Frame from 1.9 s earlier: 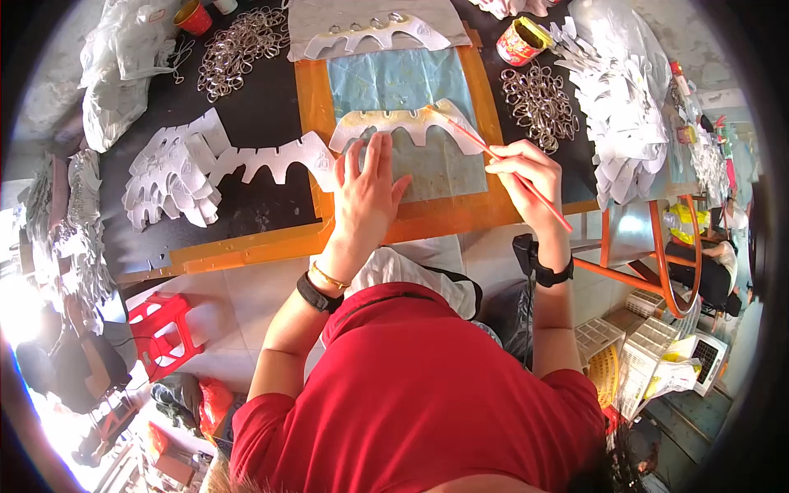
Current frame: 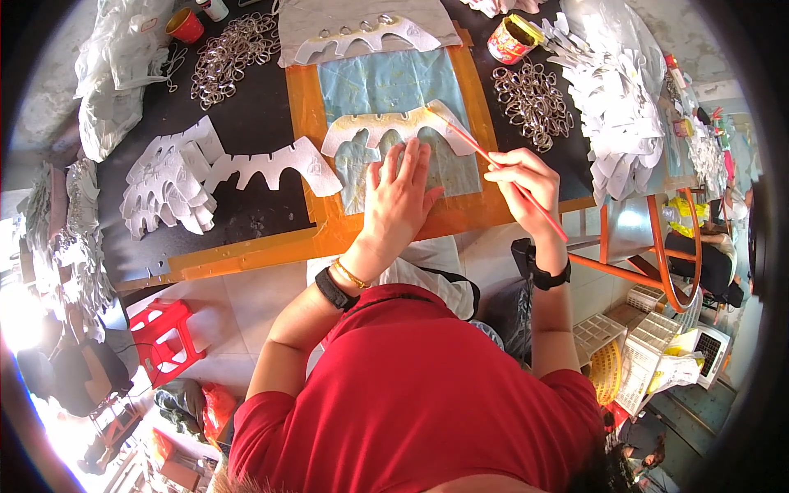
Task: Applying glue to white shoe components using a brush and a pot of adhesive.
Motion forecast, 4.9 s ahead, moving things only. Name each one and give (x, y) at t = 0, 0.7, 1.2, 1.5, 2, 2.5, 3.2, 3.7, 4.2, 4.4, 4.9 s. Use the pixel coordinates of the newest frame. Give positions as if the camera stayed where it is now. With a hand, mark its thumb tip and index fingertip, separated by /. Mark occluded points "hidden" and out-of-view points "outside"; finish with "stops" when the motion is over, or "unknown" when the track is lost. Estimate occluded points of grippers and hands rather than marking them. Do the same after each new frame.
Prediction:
red-handled glue brush: (498, 168) (518, 161) (541, 149) (536, 144) (479, 102) (468, 94) (461, 70) (434, 37) (641, 114) (658, 119) (609, 84)
white scalloped shoe component: hidden (403, 123) (400, 122) (400, 122) (398, 121) (381, 110) (372, 99) (367, 66) (383, 65) stops
right hand: (499, 173)/(492, 173) (517, 167)/(515, 158) (534, 159)/(533, 150) (500, 149)/(502, 139) (459, 135)/(468, 127) (443, 133)/(459, 125) (438, 100)/(452, 96) (432, 52)/(436, 58) (616, 119)/(610, 108) (633, 141)/(648, 126) (580, 70)/(560, 73)

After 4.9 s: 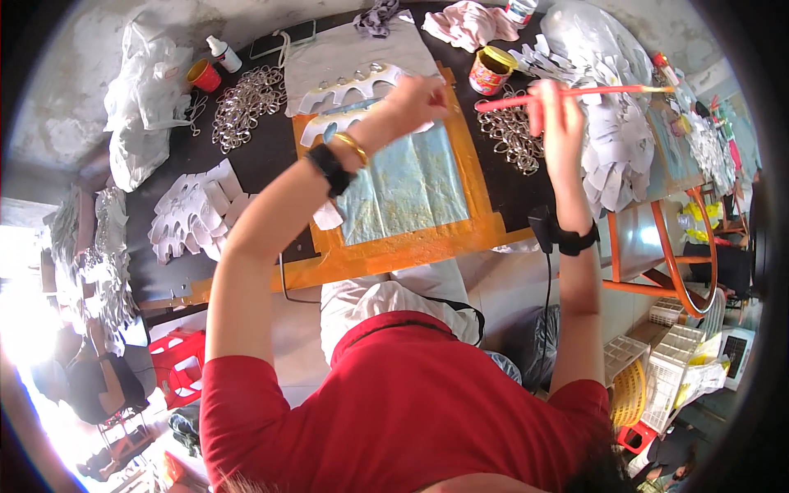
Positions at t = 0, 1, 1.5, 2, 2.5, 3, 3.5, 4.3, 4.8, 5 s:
red-handled glue brush: (574, 92) (451, 70) (438, 63) (437, 63) (437, 63) (445, 61) (551, 66) (501, 58) (442, 65) (438, 66)
small metal ring: (444, 84) (387, 100) (384, 101) stops
small metal ring: hidden hidden hidden hidden hidden hidden hidden (373, 89) (367, 102) (366, 104)
left hand: (445, 113)/(437, 105) (385, 94)/(384, 91) (385, 94)/(385, 89) unknown
right hand: (544, 86)/(527, 93) (414, 87)/(418, 92) (401, 81)/(408, 85) (402, 83)/(406, 84) (401, 82)/(409, 87) (407, 77)/(410, 82) (521, 59)/(514, 59) (452, 59)/(445, 64) (398, 81)/(397, 86) (395, 82)/(395, 88)

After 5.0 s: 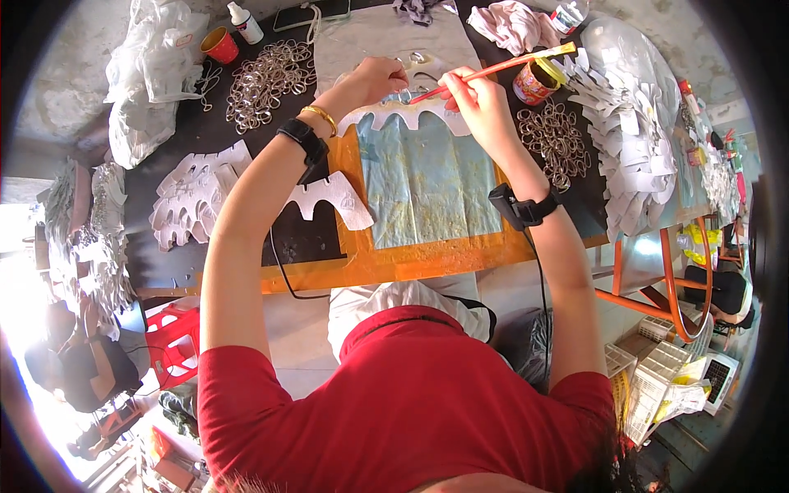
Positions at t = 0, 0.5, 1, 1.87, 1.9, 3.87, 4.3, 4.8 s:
red-handled glue brush: (493, 70) (497, 73) (479, 77) (480, 77) (480, 77) (502, 123) (493, 132) (482, 128)
left hand: (404, 85)/(402, 83) (403, 82)/(401, 81) (401, 82)/(400, 80) (404, 85)/(402, 83) (403, 85)/(401, 83) (404, 143)/(406, 124) (411, 154)/(412, 123) (411, 155)/(413, 122)
right hand: (446, 80)/(442, 84) (445, 79)/(443, 83) (436, 93)/(436, 100) (435, 89)/(435, 91) (436, 89)/(436, 91) (520, 108)/(497, 101) (465, 111)/(466, 116) (453, 115)/(462, 126)

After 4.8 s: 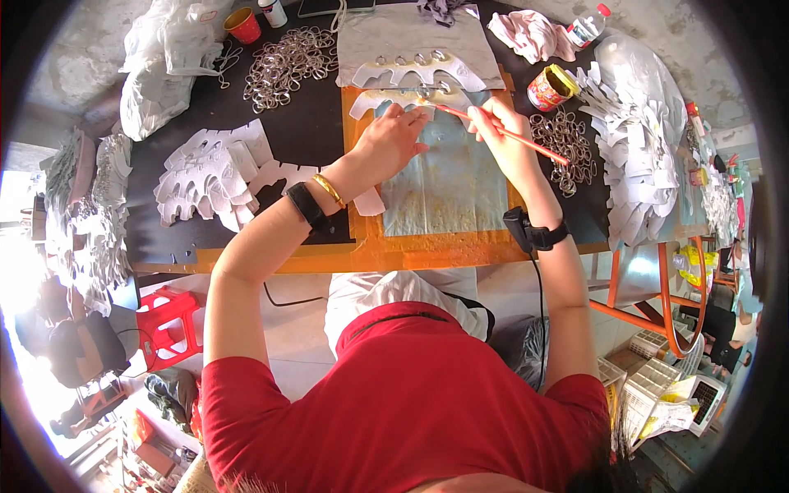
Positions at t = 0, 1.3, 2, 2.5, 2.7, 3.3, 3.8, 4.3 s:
red-handled glue brush: (496, 127) (476, 58) (466, 69) stops
left hand: (423, 149)/(427, 117) (329, 63)/(324, 55) (405, 81)/(402, 82) (405, 83)/(405, 81) (406, 85)/(407, 80) (405, 85)/(406, 80) (337, 56)/(333, 57) (322, 64)/(320, 59)
right hand: (469, 112)/(476, 124) (466, 64)/(464, 59) (443, 78)/(446, 74) (443, 78)/(444, 76) (445, 78)/(446, 75) (446, 74)/(448, 71) (454, 72)/(453, 70) (446, 77)/(446, 74)

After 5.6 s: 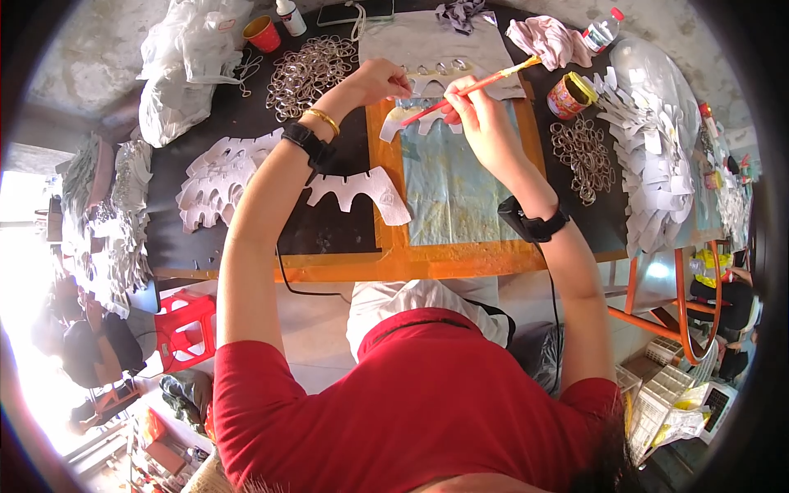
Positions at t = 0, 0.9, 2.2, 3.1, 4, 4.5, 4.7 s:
red-handled glue brush: (472, 88) (472, 90) (510, 79) (647, 130) (622, 131) (620, 125) (620, 136)
white scalloped shoe component: (344, 186) (344, 186) (343, 187) (485, 211) (458, 197) stops
left hand: (406, 95)/(405, 91) (406, 101)/(408, 95) (324, 181)/(319, 172) (460, 209)/(457, 203) (417, 239)/(417, 234) (410, 228)/(410, 222) (408, 223)/(408, 220)
right hand: (450, 95)/(449, 95) (451, 98)/(451, 97) (495, 83)/(491, 69) (628, 115)/(617, 106) (605, 114)/(600, 109) (602, 107)/(597, 112) (615, 122)/(607, 122)

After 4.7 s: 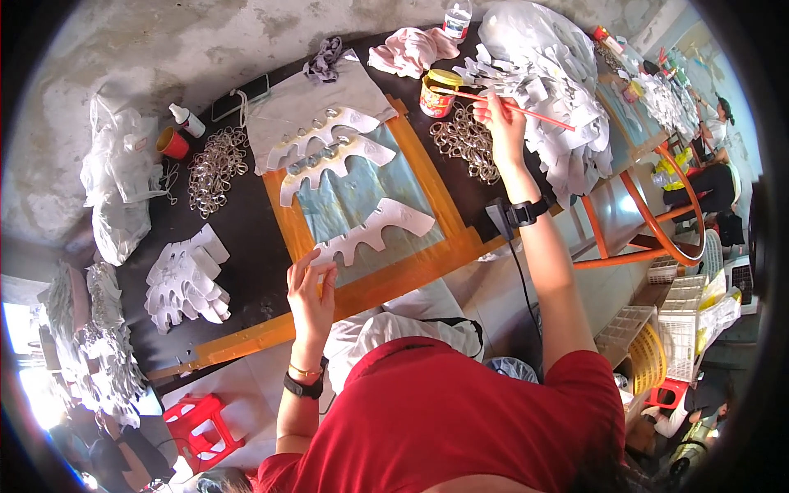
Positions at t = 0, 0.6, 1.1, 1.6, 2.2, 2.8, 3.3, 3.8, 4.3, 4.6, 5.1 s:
red-handled glue brush: (503, 105) (500, 122) (509, 112) (504, 119) (402, 241) (399, 234) (398, 232) (398, 223) (408, 221) (413, 230) (420, 237)
right hand: (492, 95)/(486, 99) (491, 109)/(485, 112) (499, 105)/(492, 96) (542, 135)/(525, 111) (392, 245)/(391, 240) (383, 233)/(386, 235) (383, 233)/(386, 234) (389, 221)/(393, 225) (396, 220)/(402, 225) (396, 231)/(401, 232) (400, 240)/(402, 236)

